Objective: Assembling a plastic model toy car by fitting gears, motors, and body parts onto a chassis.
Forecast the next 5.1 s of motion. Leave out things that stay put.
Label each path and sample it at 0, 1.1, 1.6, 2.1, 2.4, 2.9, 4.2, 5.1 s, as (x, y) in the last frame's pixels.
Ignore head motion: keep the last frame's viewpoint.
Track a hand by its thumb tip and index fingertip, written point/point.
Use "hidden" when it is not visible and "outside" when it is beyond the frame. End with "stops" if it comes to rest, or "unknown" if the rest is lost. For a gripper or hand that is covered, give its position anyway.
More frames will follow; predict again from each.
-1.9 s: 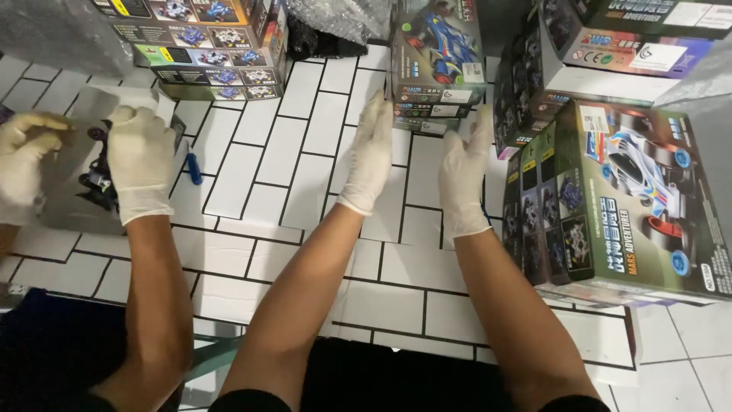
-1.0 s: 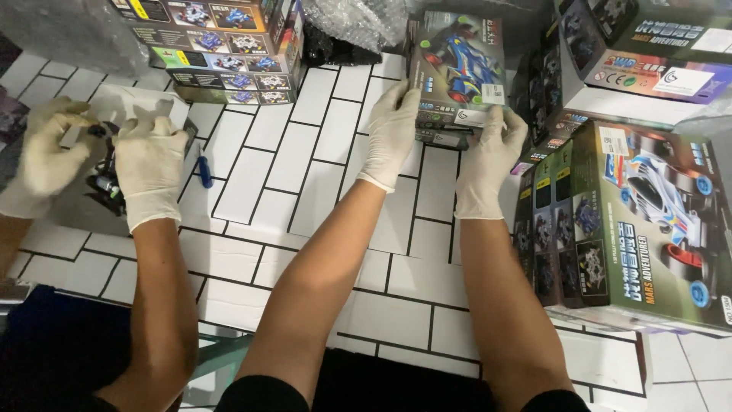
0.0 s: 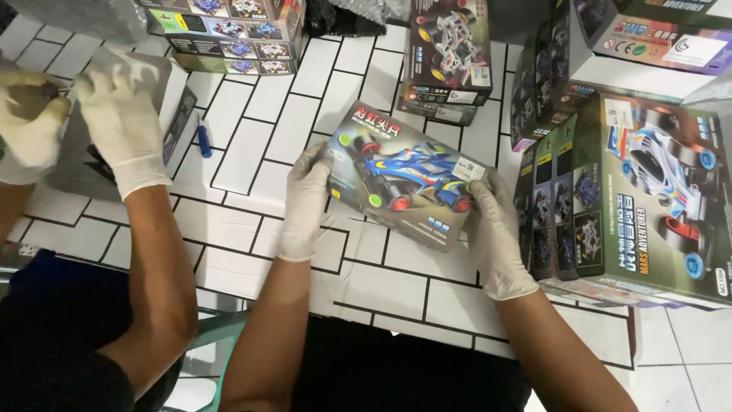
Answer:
box lid with blue race car picture: (405, 174) (392, 226) (397, 230) (417, 107) (419, 109) (407, 141) stops
sticker sheet: hidden hidden hidden (404, 226) (404, 226) (404, 226) (414, 199) hidden
blue car body shell: hidden hidden hidden (400, 242) (400, 242) (400, 242) (401, 242) (365, 217)
black car chassis: hidden hidden hidden (400, 244) (400, 244) (400, 244) (402, 245) (370, 222)
small red roller: hidden hidden hidden (443, 220) (443, 220) (443, 220) (441, 219) (410, 172)
small red roller: hidden hidden hidden (441, 267) (441, 267) (441, 267) (443, 266) (427, 232)
small red roller: hidden hidden hidden (356, 257) (356, 257) (356, 257) hidden (327, 261)
left hand: (336, 159)/(331, 139) (336, 212)/(324, 220) (336, 218)/(329, 216) (319, 124)/(316, 102) (346, 116)/(343, 107) (347, 151)/(342, 140) (385, 260)/(383, 223) (359, 243)/(348, 202)
right hand: (469, 179)/(488, 167) (458, 201)/(467, 178) (452, 207)/(468, 181) (493, 151)/(495, 104) (466, 145)/(496, 117) (460, 162)/(470, 148) (441, 205)/(437, 195) (412, 255)/(410, 234)

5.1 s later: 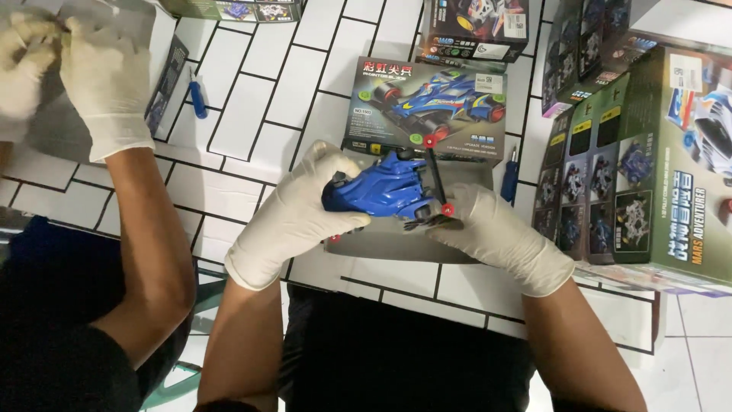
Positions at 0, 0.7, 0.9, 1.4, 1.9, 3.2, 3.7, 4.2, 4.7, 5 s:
blue car body shell: (377, 191) (404, 200) (406, 200) (404, 202) (403, 203) (401, 212) (403, 213) (402, 214) (404, 196) (411, 198)
black car chassis: (383, 197) (406, 205) (406, 204) (404, 206) (403, 206) (398, 215) (401, 216) (401, 217) (403, 201) (410, 201)
small red roller: (430, 141) (450, 155) (446, 158) (447, 165) (446, 165) (446, 178) (448, 180) (444, 184) (447, 157) (452, 162)
small red roller: (447, 209) (466, 217) (463, 218) (457, 224) (457, 223) (458, 235) (459, 238) (453, 238) (458, 215) (463, 214)
small red roller: (334, 238) (361, 242) (359, 244) (353, 241) (353, 243) (343, 247) (348, 249) (352, 250) (354, 238) (365, 237)
left hand: (371, 219)/(359, 174) (401, 230)/(385, 180) (399, 210)/(388, 193) (400, 211)/(388, 197) (399, 208)/(388, 198) (401, 212)/(397, 202) (408, 219)/(399, 204) (403, 217)/(394, 205) (400, 208)/(389, 189) (412, 208)/(397, 186)
right hand: (427, 233)/(425, 210) (447, 191)/(441, 180) (441, 192)/(437, 179) (444, 203)/(444, 185) (441, 202)/(443, 186) (438, 207)/(441, 196) (445, 204)/(445, 199) (442, 206)/(438, 199) (456, 187)/(452, 167) (435, 201)/(434, 184)

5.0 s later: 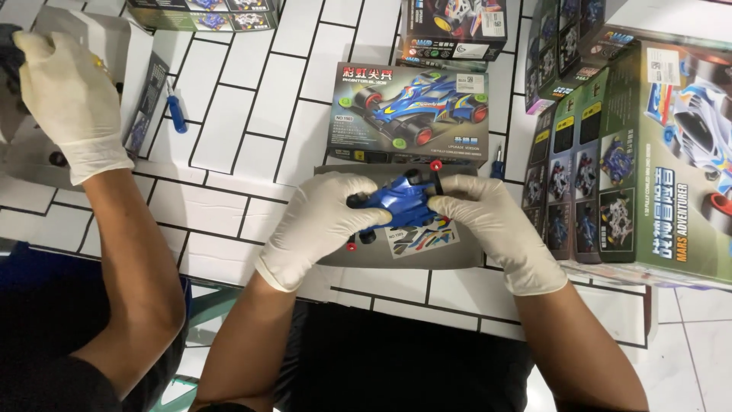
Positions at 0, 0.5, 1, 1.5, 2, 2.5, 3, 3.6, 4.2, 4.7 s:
blue car body shell: (396, 204) (407, 206) (400, 212) (406, 211) (399, 214) (396, 216) (399, 218) (416, 225) (412, 223) (423, 210)
black car chassis: (396, 207) (401, 207) (400, 213) (407, 210) (396, 210) (390, 209) (399, 207) (408, 208) (397, 186) (348, 141)
small red roller: (436, 166) (443, 161) (440, 164) (446, 163) (434, 161) (422, 155) (438, 153) (453, 155) (421, 132) (340, 81)
small red roller: (449, 219) (458, 216) (459, 216) (463, 212) (452, 212) (448, 207) (461, 204) hidden hidden (391, 113)
small red roller: (351, 246) (358, 255) (363, 259) (371, 255) (358, 256) (363, 260) (372, 260) (376, 258) (377, 242) (341, 208)
left hand: (396, 216)/(381, 193) (392, 206)/(387, 164) (355, 203)/(378, 174) (348, 201)/(388, 171) (337, 207)/(380, 170) (336, 207)/(377, 173) (348, 205)/(388, 170) (365, 177)/(387, 151) (393, 193)/(387, 172) (352, 169)/(345, 148)
right hand: (421, 206)/(419, 189) (437, 199)/(436, 187) (442, 200)/(440, 186) (446, 190)/(447, 174) (450, 186)/(440, 164) (440, 188)/(440, 181) (406, 220)/(449, 142) (411, 210)/(436, 140) (426, 196)/(446, 172) (438, 192)/(457, 184)

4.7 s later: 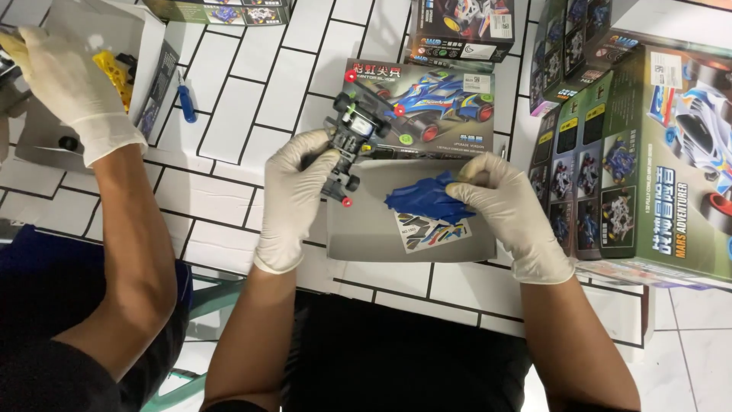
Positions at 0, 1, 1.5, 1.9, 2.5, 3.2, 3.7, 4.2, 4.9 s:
blue car body shell: (430, 199) (416, 215) stops
black car chassis: (356, 135) (406, 214) (396, 227) (400, 242) (369, 252) (357, 247) (391, 264) (399, 267) (398, 270)
small red roller: (350, 77) (418, 148) (387, 170) (390, 186) (359, 190) (345, 184) (399, 205) (410, 206) (395, 225)
small red roller: (399, 110) (470, 176) (433, 171) (417, 178) (394, 189) stops
small red roller: hidden (354, 252) (366, 281) (378, 305) (344, 314) (331, 307) (360, 319) (379, 330) (375, 325)
small red roller: (347, 201) (407, 275) (411, 270) (415, 285) (388, 305) (377, 300) (398, 316) (407, 318) (406, 327)
left hand: (359, 163)/(353, 142) (412, 173)/(427, 176) (431, 199)/(418, 189) (438, 228)/(434, 216) (392, 228)/(391, 220) (378, 207)/(378, 204) (390, 202)/(420, 226) (401, 207)/(428, 235) (404, 199)/(429, 226)
right hand: (442, 189)/(461, 183) (445, 175)/(454, 169) (444, 176)/(444, 181) (429, 183)/(427, 187) (423, 203)/(423, 196) (418, 194)/(408, 187) (411, 215)/(414, 202) (410, 217)/(413, 211) (409, 213)/(410, 208)

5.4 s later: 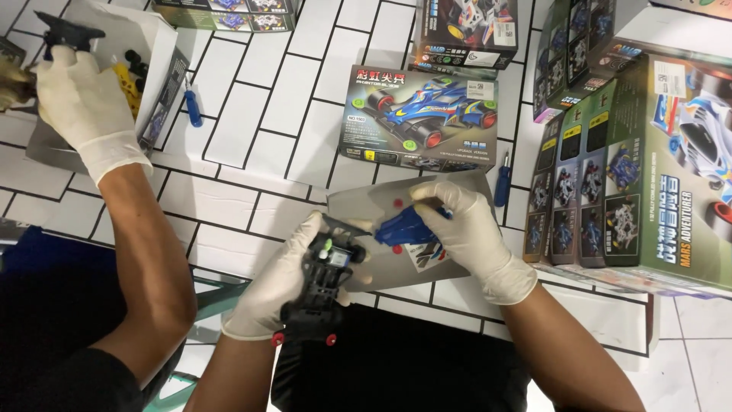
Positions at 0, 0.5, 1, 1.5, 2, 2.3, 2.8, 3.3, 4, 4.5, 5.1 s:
black car chassis: (323, 280) (327, 262) (378, 198) (385, 170) (386, 174) (377, 171) (376, 184) (373, 205) (394, 220) (377, 216) (350, 186)
small red roller: (278, 338) (292, 320) (374, 266) (402, 239) (399, 239) (398, 234) (406, 213) (415, 192) (415, 197) (415, 201) hidden
small red roller: (331, 340) (339, 314) (425, 239) (433, 219) (441, 198) (434, 186) (427, 198) hidden hidden hidden hidden
left hand: (326, 206)/(359, 234) (321, 187)/(361, 214) (327, 148)/(386, 150) (324, 119)/(376, 112) (433, 200)/(429, 172) (416, 188)/(420, 165) (410, 219)/(406, 198) (409, 216)/(395, 180) (409, 248)/(420, 237) (406, 240)/(392, 212) (402, 179)/(385, 161)
right hand: (415, 208)/(412, 196) (432, 276)/(421, 257) (432, 227)/(418, 218) (421, 183)/(415, 170) (455, 166)/(439, 164) (436, 190)/(438, 187) (430, 195)/(431, 193) (430, 190)/(428, 188) (428, 202)/(428, 197) (418, 204)/(417, 194) (416, 206)/(414, 194)

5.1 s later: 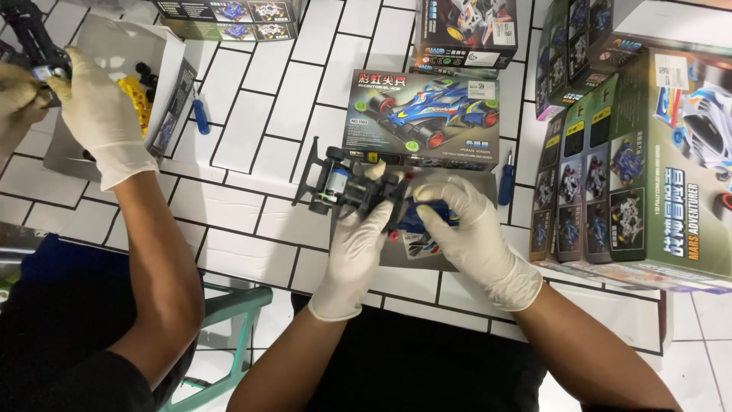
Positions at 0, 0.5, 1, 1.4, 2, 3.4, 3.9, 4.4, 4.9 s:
black car chassis: (352, 188) (365, 178) (362, 173) (345, 171) (384, 194) (419, 242) (419, 244) (397, 221) (405, 231)
left hand: (403, 180)/(387, 162) (402, 176)/(401, 167) (398, 180)/(395, 177) (388, 175)/(383, 174) (394, 206)/(385, 183) (423, 216)/(435, 203) (415, 220)/(427, 208) (396, 192)/(391, 190) (412, 205)/(409, 203)
right hand: (418, 206)/(416, 194) (415, 216)/(417, 209) (403, 220)/(407, 204) (399, 227)/(403, 208) (433, 196)/(437, 175) (432, 211)/(431, 200) (438, 216)/(435, 202) (445, 198)/(438, 186) (418, 208)/(420, 208)

